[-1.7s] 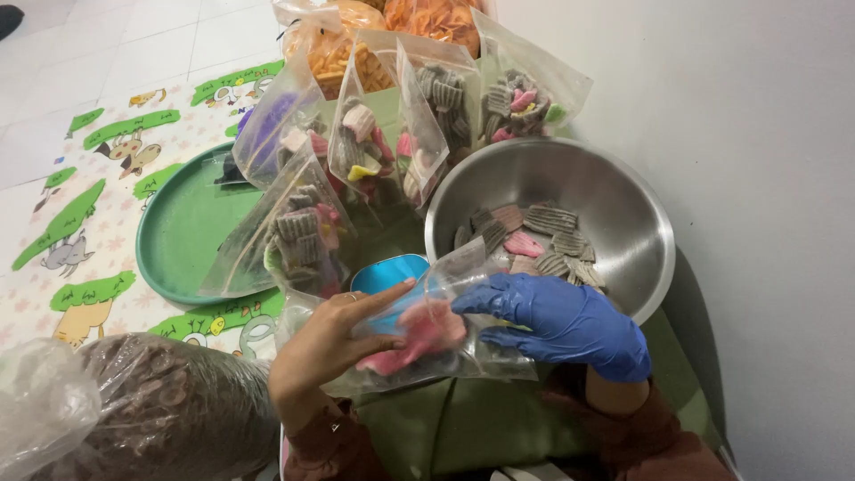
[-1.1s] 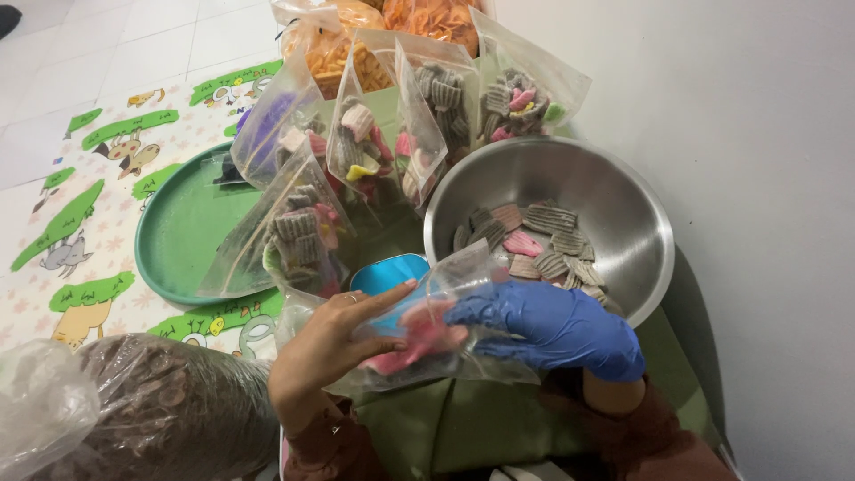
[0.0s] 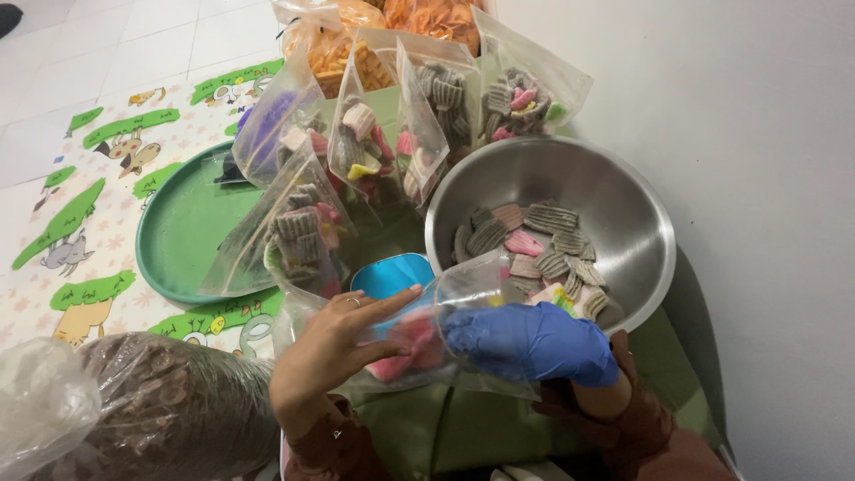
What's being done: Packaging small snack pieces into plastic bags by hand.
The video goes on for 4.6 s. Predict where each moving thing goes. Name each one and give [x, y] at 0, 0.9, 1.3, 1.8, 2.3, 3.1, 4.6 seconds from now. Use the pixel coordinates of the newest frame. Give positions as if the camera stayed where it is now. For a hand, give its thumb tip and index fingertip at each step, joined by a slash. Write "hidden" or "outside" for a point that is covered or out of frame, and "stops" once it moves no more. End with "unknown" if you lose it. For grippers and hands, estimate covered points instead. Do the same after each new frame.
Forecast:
clear zip bag with pink snack pieces: [427, 327] [414, 326] [422, 323] [430, 320] [429, 322] [432, 321] [511, 336]
left hand: [407, 353]/[417, 292] [386, 340]/[389, 282] [390, 340]/[397, 282] [395, 340]/[403, 282] [397, 341]/[405, 281] [401, 337]/[410, 281] [477, 351]/[493, 302]
right hand: [492, 360]/[461, 332] [525, 288]/[504, 265] [538, 323]/[457, 256] [509, 320]/[485, 255] [508, 266]/[498, 267] [489, 287]/[478, 264] [529, 286]/[499, 254]

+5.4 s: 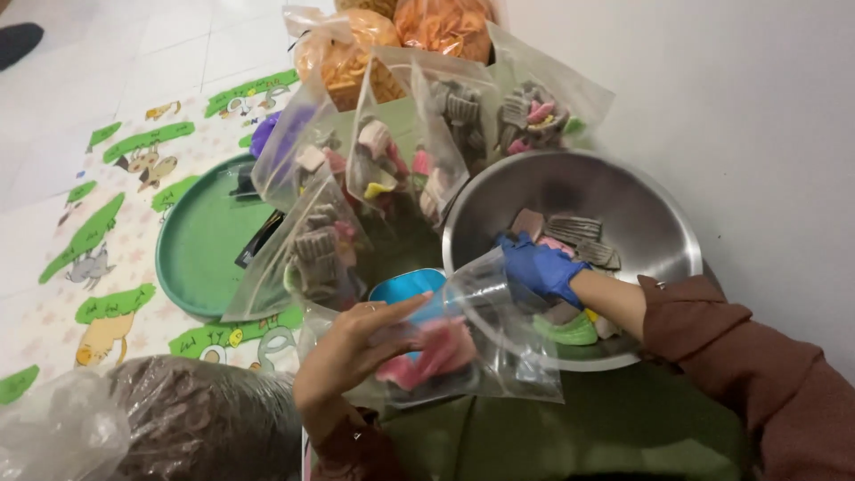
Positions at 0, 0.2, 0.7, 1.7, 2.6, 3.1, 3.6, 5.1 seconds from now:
right hand: [512, 263]/[497, 246] [512, 261]/[497, 244] [514, 265]/[507, 263] [505, 264]/[491, 248] [500, 250]/[501, 253] [504, 263]/[493, 248] [505, 263]/[505, 260] [503, 263]/[504, 259]

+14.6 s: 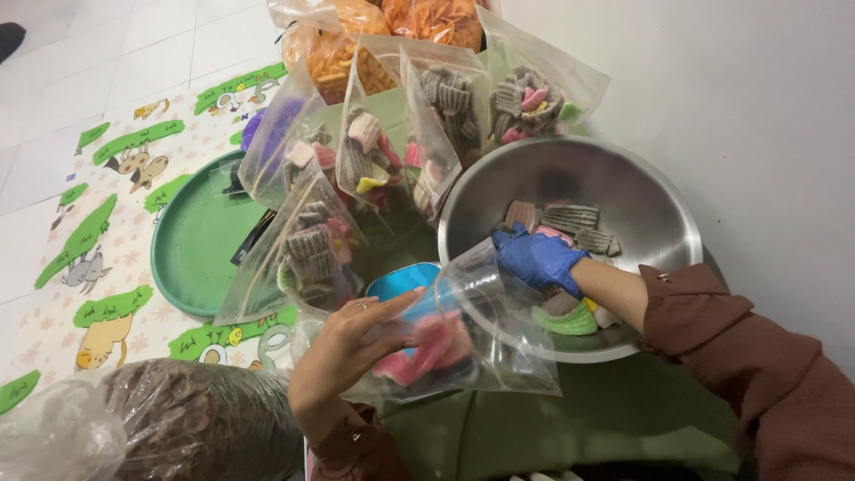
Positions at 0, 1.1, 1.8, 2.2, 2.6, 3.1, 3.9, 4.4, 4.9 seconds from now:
right hand: [508, 259]/[497, 246] [511, 254]/[491, 234] [498, 241]/[494, 243] [500, 248]/[495, 247] [496, 240]/[497, 246] [498, 247]/[499, 248] stops

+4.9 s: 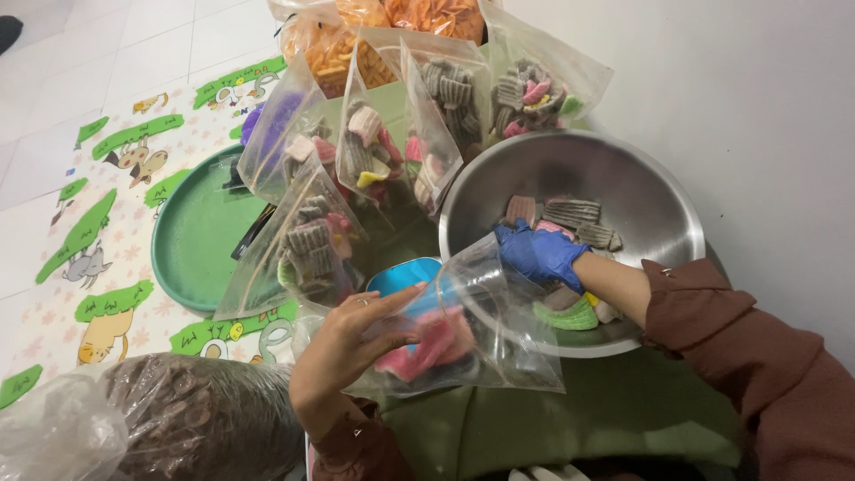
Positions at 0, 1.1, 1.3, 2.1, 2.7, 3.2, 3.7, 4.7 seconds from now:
grey ridged snack pieces: hidden hidden hidden [510, 260] [508, 255] [515, 247] [515, 272] [466, 298]
left hand: [414, 337]/[421, 288] [412, 340]/[418, 289] [412, 340]/[417, 289] [394, 347]/[398, 292] [403, 339]/[404, 282] [401, 340]/[404, 281] [406, 333]/[414, 277] [402, 328]/[406, 273]
right hand: [500, 248]/[490, 230] [512, 254]/[492, 235] [517, 255]/[494, 238] [525, 283]/[480, 227] [529, 274]/[484, 238] [508, 262]/[524, 256] [509, 293]/[489, 260] [505, 300]/[500, 263]

